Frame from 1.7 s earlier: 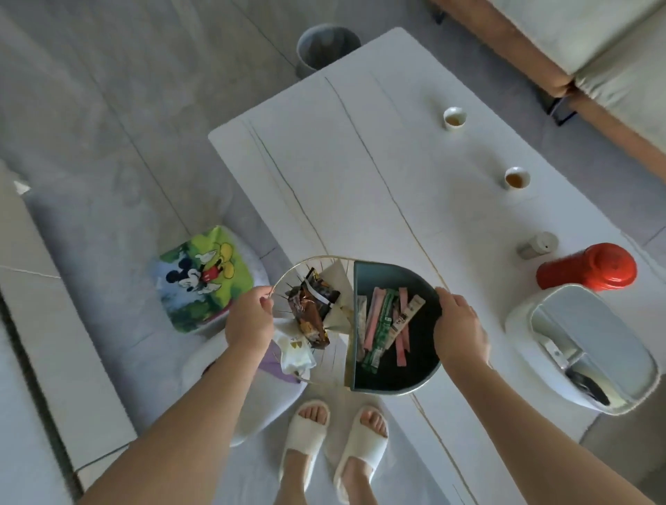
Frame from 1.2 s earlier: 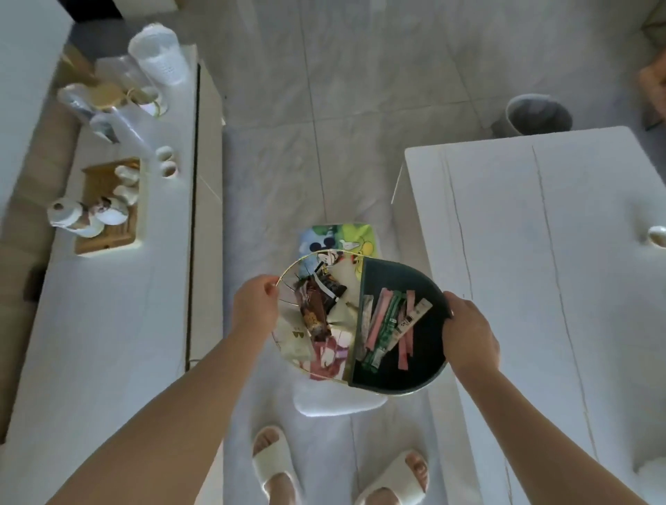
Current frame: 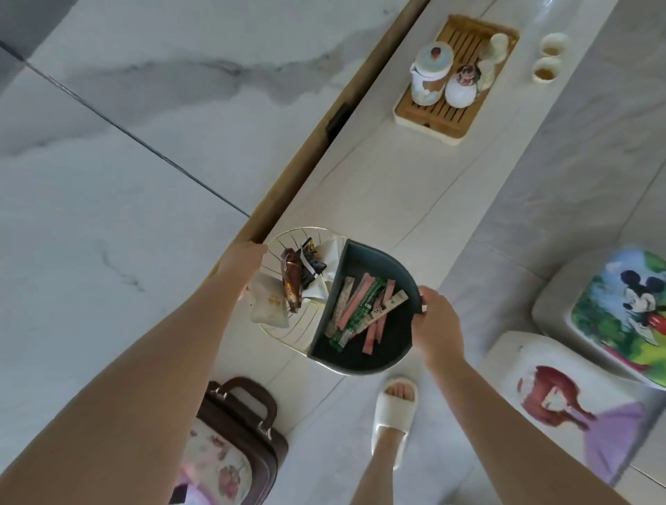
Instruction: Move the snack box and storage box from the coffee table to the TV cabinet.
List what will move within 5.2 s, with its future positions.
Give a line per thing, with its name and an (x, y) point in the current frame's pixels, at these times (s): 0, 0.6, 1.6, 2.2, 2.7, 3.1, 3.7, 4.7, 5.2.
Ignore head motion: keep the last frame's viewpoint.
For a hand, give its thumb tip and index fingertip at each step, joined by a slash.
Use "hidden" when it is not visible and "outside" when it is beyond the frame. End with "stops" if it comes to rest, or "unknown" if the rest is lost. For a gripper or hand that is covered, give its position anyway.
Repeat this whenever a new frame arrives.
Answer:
green and gold wire snack box: (336, 302) (304, 336) stops
left hand: (264, 247)/(264, 252) (240, 285)/(245, 284) (526, 379)/(507, 362) outside outside outside outside outside (660, 309)/(625, 298)
right hand: (424, 309)/(408, 298) (379, 352)/(378, 332) (587, 424)/(586, 402) outside outside outside outside outside outside

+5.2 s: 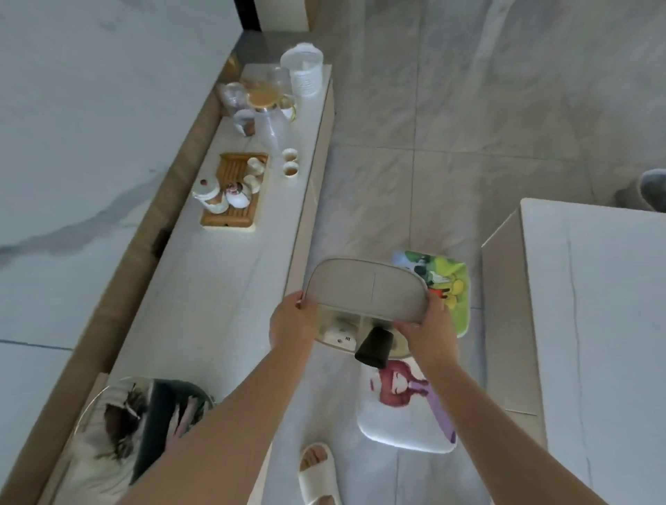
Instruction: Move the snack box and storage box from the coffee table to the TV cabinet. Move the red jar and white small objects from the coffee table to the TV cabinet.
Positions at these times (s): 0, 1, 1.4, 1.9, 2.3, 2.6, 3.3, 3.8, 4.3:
white storage box with grey lid: (364, 307) (176, 337) stops
left hand: (310, 292)/(308, 293) (129, 339)/(136, 336) (134, 338)/(141, 336) (160, 319)/(154, 306) (291, 332)/(291, 318) (402, 374)/(398, 363) outside outside outside
right hand: (397, 320)/(423, 290) (208, 339)/(210, 327) (211, 341)/(208, 330) (232, 339)/(238, 319) (331, 342)/(341, 329) (442, 392)/(443, 382) outside outside outside

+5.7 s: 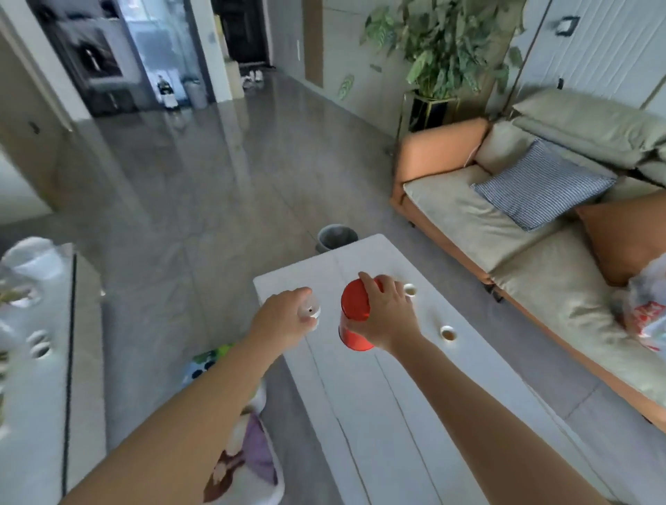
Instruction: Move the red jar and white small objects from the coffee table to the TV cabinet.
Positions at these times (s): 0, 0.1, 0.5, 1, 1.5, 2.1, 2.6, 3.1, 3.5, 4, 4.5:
red jar: (358, 314) (311, 319) (73, 369) outside outside outside outside outside outside outside hidden
small white container: (310, 309) (262, 319) outside outside outside outside outside outside outside outside hidden
left hand: (310, 317)/(307, 298) (265, 329)/(260, 309) (4, 407)/outside outside outside outside outside outside outside outside outside
right hand: (343, 318)/(361, 270) (297, 322)/(315, 270) (51, 375)/(86, 305) outside outside outside outside outside outside outside outside

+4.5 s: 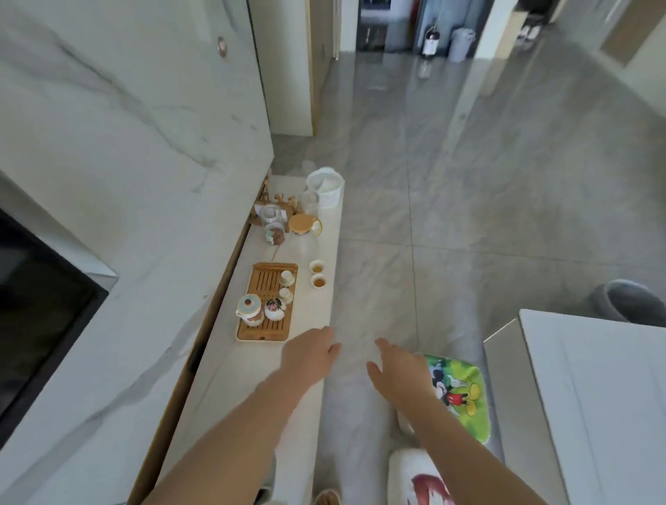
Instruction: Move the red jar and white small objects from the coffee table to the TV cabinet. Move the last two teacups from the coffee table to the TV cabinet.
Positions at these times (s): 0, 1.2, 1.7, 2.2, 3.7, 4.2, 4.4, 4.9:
left hand: (339, 339)/(332, 333) outside outside outside outside outside outside outside
right hand: (369, 356)/(376, 338) outside outside outside outside outside outside outside

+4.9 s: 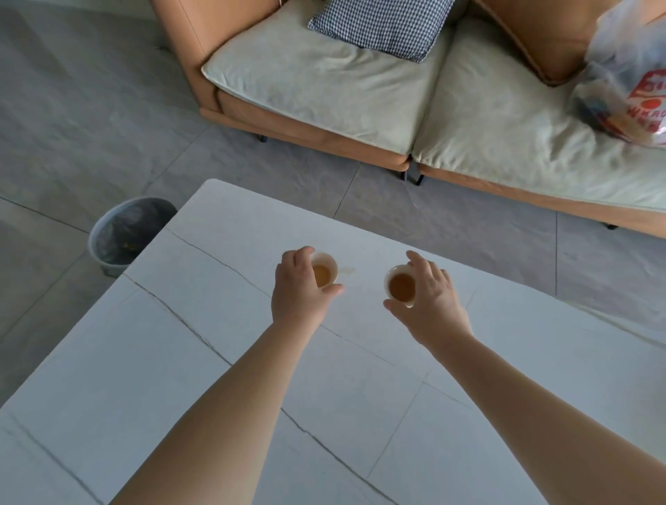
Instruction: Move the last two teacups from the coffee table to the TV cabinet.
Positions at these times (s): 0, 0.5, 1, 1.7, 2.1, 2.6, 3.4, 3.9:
white teacup with lighter tea: (322, 271) (115, 453) hidden hidden hidden hidden hidden hidden
white teacup with darker tea: (402, 285) (361, 379) hidden hidden hidden hidden hidden hidden
left hand: (341, 281)/(310, 247) (215, 469)/(83, 349) unknown
right hand: (386, 296)/(409, 248) (317, 442)/(347, 226) unknown

